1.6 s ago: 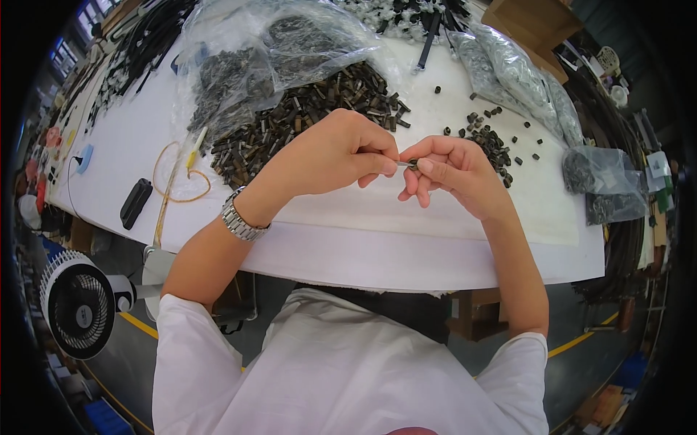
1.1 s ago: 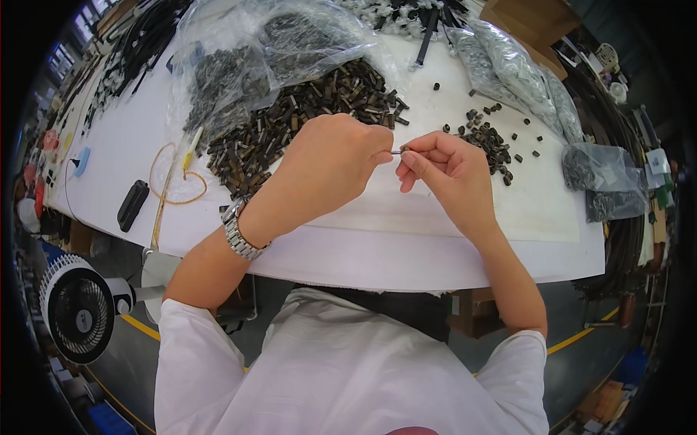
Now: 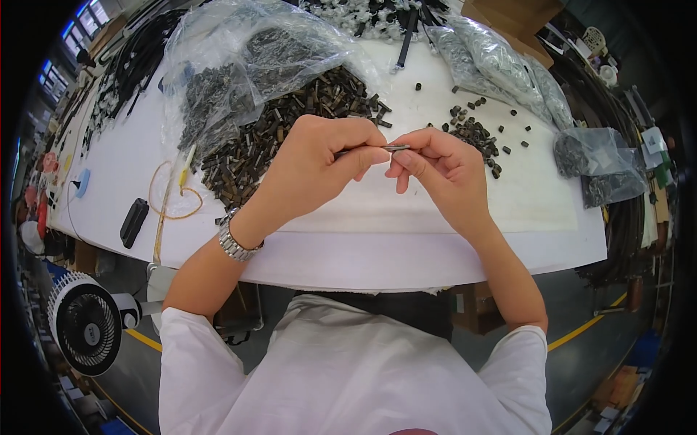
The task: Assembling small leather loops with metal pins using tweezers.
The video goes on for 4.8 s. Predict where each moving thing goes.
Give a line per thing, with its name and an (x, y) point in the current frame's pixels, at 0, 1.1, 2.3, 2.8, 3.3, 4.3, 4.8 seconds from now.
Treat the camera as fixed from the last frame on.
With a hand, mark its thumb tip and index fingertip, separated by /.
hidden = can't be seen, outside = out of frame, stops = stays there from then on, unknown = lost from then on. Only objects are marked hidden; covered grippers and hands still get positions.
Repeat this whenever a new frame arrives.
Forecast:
metal tweezers: (372, 149) (373, 130) (362, 130) (360, 131) (360, 135) (368, 145) (380, 141)
small dark leather loop: hidden hidden (382, 139) (380, 142) (377, 146) (380, 160) hidden
left hand: (384, 159)/(379, 162) (376, 140)/(376, 142) (375, 142)/(373, 137) (376, 146)/(373, 143) (374, 151)/(369, 148) (373, 150)/(362, 142) (376, 147)/(368, 139)
right hand: (403, 157)/(393, 148) (456, 153)/(457, 143) (395, 136)/(389, 143) (393, 139)/(387, 148) (388, 144)/(383, 155) (382, 146)/(383, 147) (396, 140)/(391, 143)

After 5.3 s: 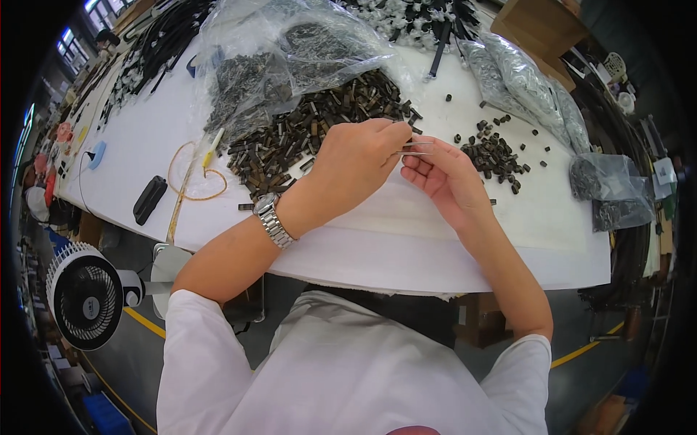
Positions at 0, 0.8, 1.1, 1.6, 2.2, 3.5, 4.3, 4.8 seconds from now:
metal tweezers: (407, 149) (395, 150) (397, 139) (396, 146) (368, 112) (385, 133) (388, 115) (402, 152)
small dark leather loop: hidden (411, 156) (419, 161) (410, 172) (410, 128) (406, 149) (418, 139) (432, 140)
left hand: (398, 149)/(399, 143) (401, 155)/(400, 149) (416, 162)/(407, 164) (406, 176)/(400, 170) (404, 129)/(400, 129) (399, 149)/(388, 146) (395, 130)/(389, 137) (409, 164)/(410, 158)
right hand: (425, 138)/(410, 138) (421, 154)/(417, 152) (424, 165)/(423, 162) (413, 176)/(419, 173) (415, 131)/(418, 127) (408, 159)/(394, 149) (426, 146)/(418, 143) (434, 146)/(434, 145)

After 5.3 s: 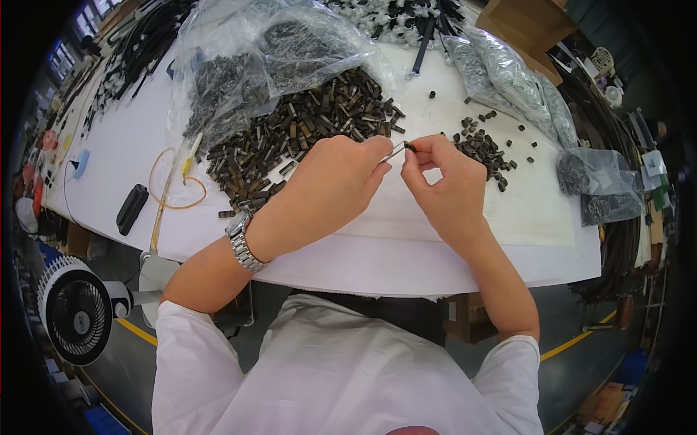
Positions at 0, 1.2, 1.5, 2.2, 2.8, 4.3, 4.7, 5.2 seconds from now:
metal tweezers: (389, 156) (391, 151) (382, 172) (409, 165) (394, 174) (383, 153) (400, 177) (406, 188)
small dark leather loop: (411, 147) (405, 149) (398, 173) (427, 162) (423, 174) (414, 180) (432, 183) (422, 190)
left hand: (385, 165)/(385, 156) (383, 153)/(381, 148) (372, 168)/(372, 169) (406, 170)/(403, 191) (395, 181)/(392, 185) (407, 177)/(399, 180) (394, 183)/(398, 179) (396, 193)/(394, 188)
right hand: (410, 155)/(413, 147) (404, 155)/(411, 140) (403, 174)/(397, 162) (430, 172)/(422, 158) (426, 184)/(427, 175) (423, 184)/(417, 178) (436, 192)/(436, 182) (425, 197)/(431, 192)

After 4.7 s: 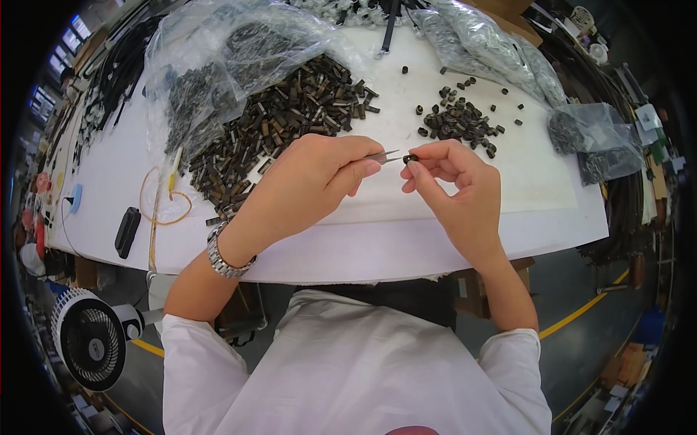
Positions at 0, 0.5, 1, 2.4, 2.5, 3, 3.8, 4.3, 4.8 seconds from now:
metal tweezers: (377, 158) (384, 169) (383, 178) (384, 197) (383, 200) (396, 216) (387, 202) (389, 208) (395, 202)
small dark leather loop: (411, 159) (402, 168) (397, 179) (405, 199) (401, 202) (411, 215) (407, 203) (403, 208) (409, 201)
left hand: (370, 165)/(376, 160) (374, 175)/(373, 170) (368, 180)/(366, 178) (375, 200)/(373, 208) (374, 202)/(371, 207) (381, 216)/(378, 224) (379, 206)/(374, 203) (378, 206)/(376, 209) (388, 204)/(380, 219)
right hand: (416, 167)/(415, 158) (406, 175)/(410, 168) (403, 188)/(406, 179) (416, 206)/(410, 194) (412, 210)/(408, 197) (423, 214)/(415, 209) (419, 208)/(410, 197) (414, 210)/(404, 201) (414, 213)/(404, 195)

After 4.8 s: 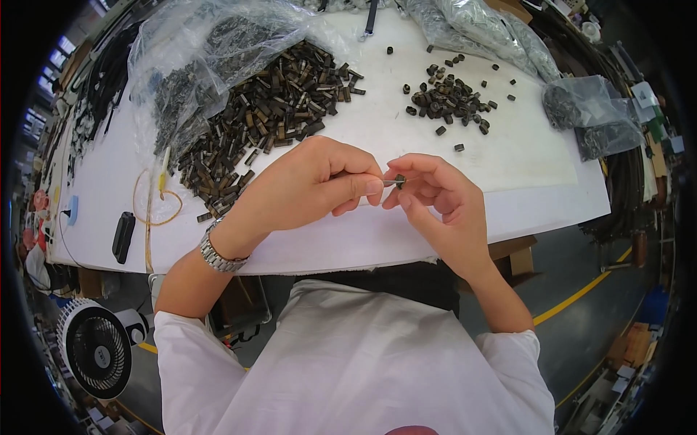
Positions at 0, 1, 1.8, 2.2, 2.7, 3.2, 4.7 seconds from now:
metal tweezers: (384, 183) (391, 188) (367, 167) (375, 167) (375, 158) (375, 160) (360, 144)
small dark leather loop: (400, 182) (402, 187) (389, 178) (391, 174) (390, 164) hidden (384, 149)
left hand: (377, 185)/(370, 202) (390, 189)/(381, 208) (375, 179)/(375, 172) (378, 172)/(376, 163) (378, 163)/(378, 150) (373, 164)/(371, 146) (371, 151)/(375, 139)
right hand: (406, 194)/(393, 175) (401, 201)/(396, 184) (395, 185)/(383, 169) (400, 170)/(388, 160) (393, 166)/(385, 157) (395, 155)/(387, 144) (385, 151)/(371, 141)

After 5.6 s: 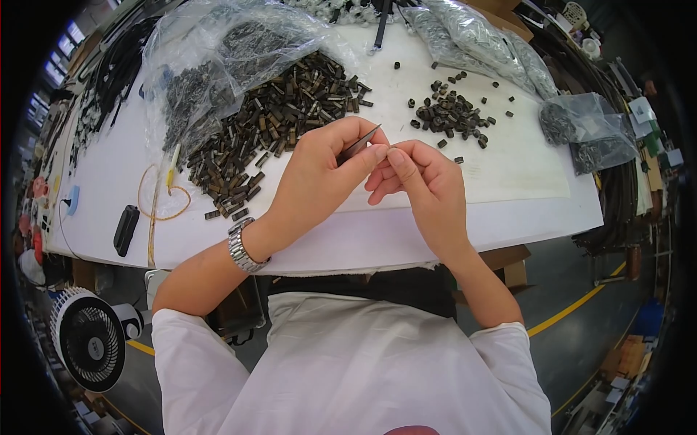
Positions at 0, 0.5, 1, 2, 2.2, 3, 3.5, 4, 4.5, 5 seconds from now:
metal tweezers: (357, 146) (315, 90) (334, 108) (336, 103) (339, 102) (336, 105) (342, 114) (346, 112) (386, 118) (352, 105)
left hand: (382, 149)/(378, 149) (340, 95)/(339, 101) (324, 114)/(332, 102) (361, 118)/(362, 107) (362, 120)/(364, 113) (355, 118)/(357, 110) (356, 122)/(356, 116) (351, 121)/(340, 119) (370, 128)/(362, 123) (367, 116)/(358, 116)
right hand: (396, 150)/(378, 163) (460, 120)/(470, 152) (376, 126)/(376, 126) (379, 115)/(370, 118) (380, 114)/(371, 119) (363, 125)/(361, 122) (370, 126)/(367, 123) (365, 121)/(367, 125) (385, 116)/(379, 114) (378, 121)/(366, 121)

